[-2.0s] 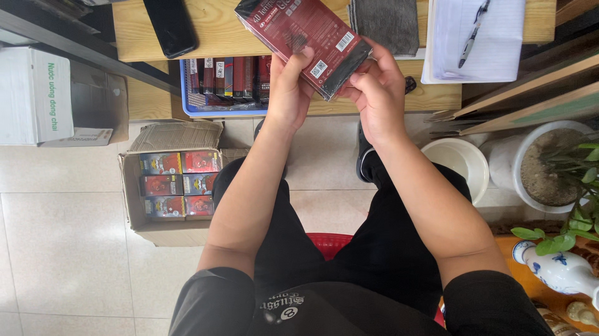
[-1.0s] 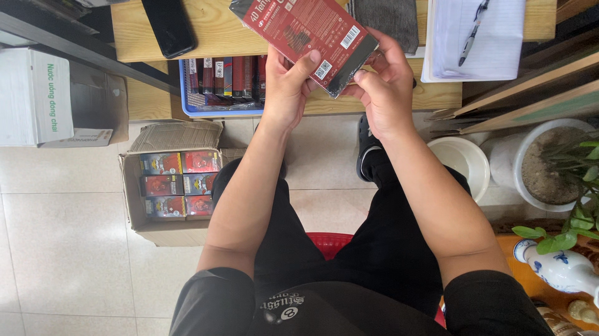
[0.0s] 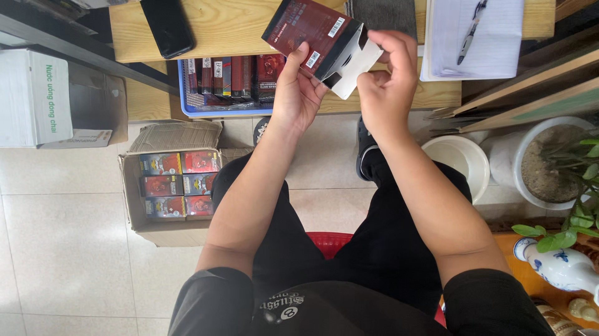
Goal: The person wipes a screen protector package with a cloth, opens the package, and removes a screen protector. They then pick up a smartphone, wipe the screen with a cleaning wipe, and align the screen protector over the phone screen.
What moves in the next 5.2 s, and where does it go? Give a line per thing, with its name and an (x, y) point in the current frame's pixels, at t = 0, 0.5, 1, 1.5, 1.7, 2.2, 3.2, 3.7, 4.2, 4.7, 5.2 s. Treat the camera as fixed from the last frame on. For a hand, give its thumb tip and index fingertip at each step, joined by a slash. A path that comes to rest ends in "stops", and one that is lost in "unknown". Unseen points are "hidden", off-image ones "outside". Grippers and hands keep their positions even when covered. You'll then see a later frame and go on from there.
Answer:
red screen protector box: (314, 39) (298, 33) (291, 32) (297, 32) (306, 35) (288, 44) (282, 44) (254, 27) (265, 27) (250, 18) (247, 20)
white paper sleeve: hidden hidden hidden hidden hidden hidden hidden (367, 41) (376, 34) (368, 40) (347, 59)
left hand: (307, 49)/(319, 45) (296, 47)/(304, 39) (293, 45)/(293, 45) (319, 58)/(298, 42) (328, 66)/(307, 48) (306, 82)/(282, 83) (314, 90)/(316, 49) (292, 60)/(287, 58) (265, 48)/(263, 38) (247, 42)/(231, 30) (315, 50)/(296, 12)
right hand: (371, 81)/(367, 42) (359, 81)/(336, 60) (344, 83)/(335, 82) (346, 65)/(356, 46) (354, 63)/(354, 56) (355, 66)/(351, 54) (354, 80)/(356, 78) (393, 60)/(399, 61) (429, 41)/(430, 46) (418, 41)/(416, 46) (388, 40)/(389, 57)

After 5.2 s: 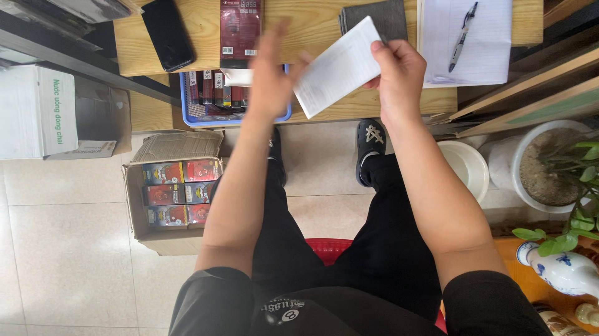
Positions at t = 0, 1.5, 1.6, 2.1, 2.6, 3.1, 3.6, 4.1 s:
white paper sleeve: (339, 67) (313, 39) (312, 36) (311, 36) (309, 36) (301, 37) (309, 51) (298, 75)
left hand: (308, 59)/(289, 24) (271, 50)/(265, 50) (267, 52)/(262, 53) (275, 58)/(271, 53) (307, 64)/(293, 53) (293, 66)/(284, 52) (290, 59)/(294, 63) (255, 62)/(334, 66)
right hand: (377, 49)/(379, 65) (321, 68)/(325, 72) (321, 69)/(326, 72) (335, 71)/(333, 67) (329, 66)/(329, 64) (320, 70)/(327, 63) (322, 109)/(317, 99) (312, 128)/(313, 138)

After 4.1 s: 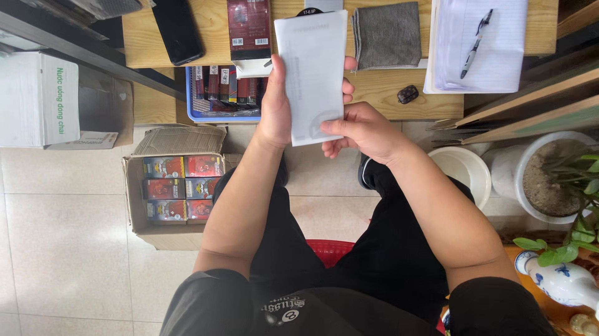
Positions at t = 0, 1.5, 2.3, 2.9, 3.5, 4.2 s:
white paper sleeve: (313, 77) (373, 142) (385, 156) (388, 161) (358, 178) (342, 131)
black glass screen protector: (310, 11) (398, 79) (436, 64) (437, 64) (379, 103) (349, 121)
left hand: (272, 62)/(351, 69) (344, 109)/(409, 128) (366, 122)/(424, 145) (376, 124)/(428, 148) (344, 103)/(402, 109) (320, 103)/(356, 102)
right hand: (323, 131)/(324, 141) (443, 94)/(382, 52) (506, 41)/(449, 15) (505, 17)/(439, 13) (430, 47)/(390, 36) (406, 91)/(384, 57)

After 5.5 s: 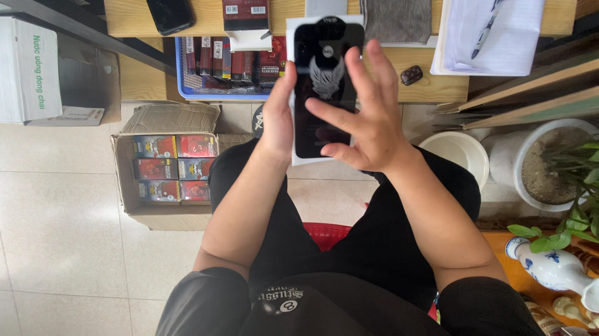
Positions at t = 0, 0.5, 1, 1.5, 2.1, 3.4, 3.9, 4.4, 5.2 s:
white paper sleeve: (318, 98) (296, 89) (293, 85) (334, 112) (346, 115) (326, 97) (302, 95) (335, 115) (333, 111)
black glass screen protector: (327, 88) (298, 76) (295, 76) (341, 107) (352, 110) (329, 91) (304, 87) (341, 111) (339, 110)
left hand: (293, 67)/(342, 60) (258, 56)/(327, 56) (255, 55)/(322, 52) (317, 83)/(353, 84) (327, 85)/(382, 89) (304, 64)/(352, 67) (272, 64)/(323, 65) (316, 84)/(368, 99) (318, 80)/(359, 84)
right hand: (327, 156)/(308, 107) (297, 187)/(274, 149) (306, 192)/(275, 160) (361, 130)/(334, 84) (370, 268)/(375, 225) (372, 101)/(372, 76) (309, 174)/(281, 136) (384, 105)/(384, 41) (362, 119)/(340, 64)

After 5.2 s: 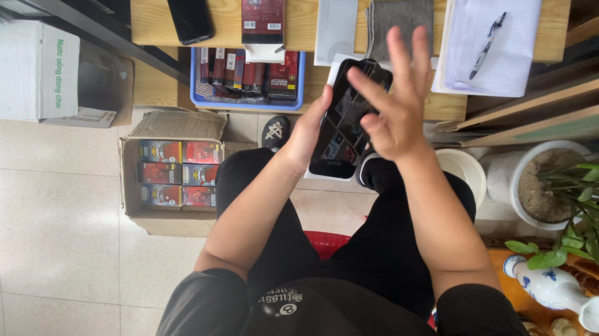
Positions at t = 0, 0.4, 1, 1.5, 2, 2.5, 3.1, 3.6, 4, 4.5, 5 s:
white paper sleeve: (343, 119) (325, 97) (341, 113) (348, 116) (328, 98) (336, 109) (344, 117) (308, 96) (327, 113) (342, 120) (310, 94)
black glass screen protector: (348, 119) (328, 92) (345, 111) (357, 121) (332, 93) (342, 107) (349, 118) (310, 90) (331, 109) (345, 119) (312, 93)
left hand: (330, 90)/(367, 96) (300, 67)/(349, 78) (324, 80)/(362, 77) (346, 95)/(374, 87) (306, 68)/(353, 69) (320, 78)/(355, 75) (324, 88)/(375, 111) (275, 63)/(320, 57) (307, 80)/(347, 80) (321, 89)/(358, 92) (282, 72)/(336, 65)
right hand: (371, 127)/(352, 76) (335, 170)/(318, 121) (350, 144)/(325, 99) (381, 118)/(361, 71) (339, 156)/(323, 109) (347, 138)/(331, 92) (385, 113)/(392, 55) (310, 173)/(288, 136) (352, 137)/(335, 91) (388, 118)/(384, 60) (358, 148)/(339, 97)

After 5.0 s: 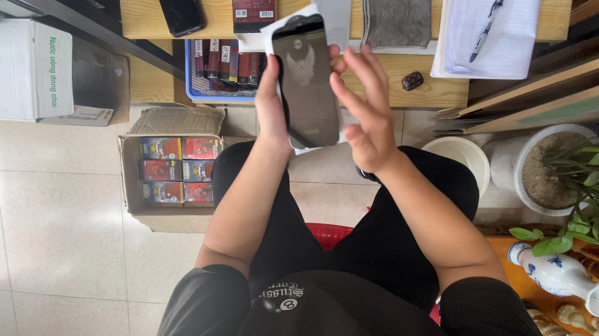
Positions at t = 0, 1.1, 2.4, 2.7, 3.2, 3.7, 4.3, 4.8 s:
white paper sleeve: (303, 82) (277, 76) (282, 80) (293, 89) (333, 110) (349, 83) (314, 89) (316, 85)
black glass screen protector: (305, 81) (280, 68) (288, 72) (305, 72) (346, 122) (354, 112) (383, 88) (388, 87)
left hand: (274, 60)/(330, 51) (231, 55)/(280, 32) (248, 57)/(294, 45) (290, 58)/(295, 38) (363, 134)/(353, 60) (376, 137)/(345, 53) (316, 74)/(320, 60) (313, 66)/(344, 67)
right hand: (354, 136)/(332, 84) (324, 162)/(303, 121) (331, 172)/(311, 130) (339, 171)/(310, 135) (368, 136)/(341, 99) (365, 95)/(369, 44) (429, 51)/(377, 32) (435, 52)/(384, 33)

